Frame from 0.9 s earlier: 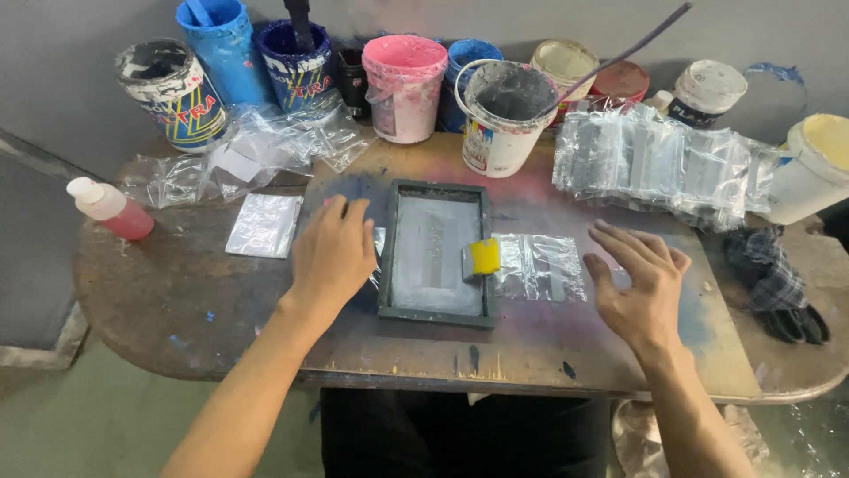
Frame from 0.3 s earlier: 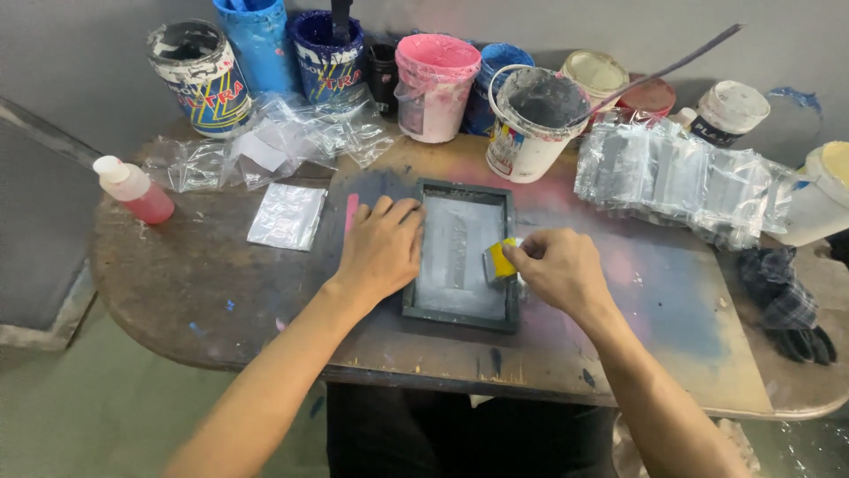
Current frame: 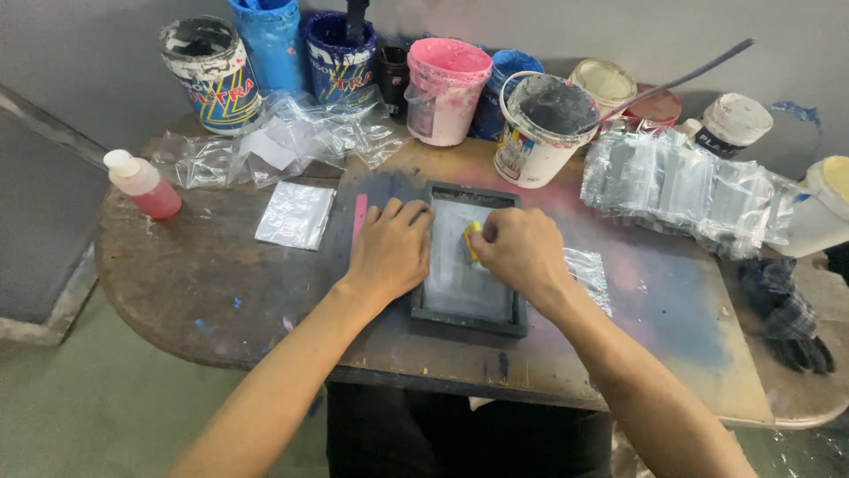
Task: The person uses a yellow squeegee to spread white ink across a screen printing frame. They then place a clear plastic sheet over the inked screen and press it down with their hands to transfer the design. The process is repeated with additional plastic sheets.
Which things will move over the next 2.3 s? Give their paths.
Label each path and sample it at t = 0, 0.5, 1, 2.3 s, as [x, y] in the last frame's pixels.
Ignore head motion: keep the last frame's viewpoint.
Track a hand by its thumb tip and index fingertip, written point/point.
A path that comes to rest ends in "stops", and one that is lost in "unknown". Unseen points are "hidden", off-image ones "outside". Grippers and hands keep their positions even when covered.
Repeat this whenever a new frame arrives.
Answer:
yellow squeegee: [474, 240] [473, 233] [473, 237] [468, 287]
right hand: [472, 236]/[486, 243] [476, 241]/[486, 239] [481, 246]/[478, 240] [480, 298]/[471, 291]

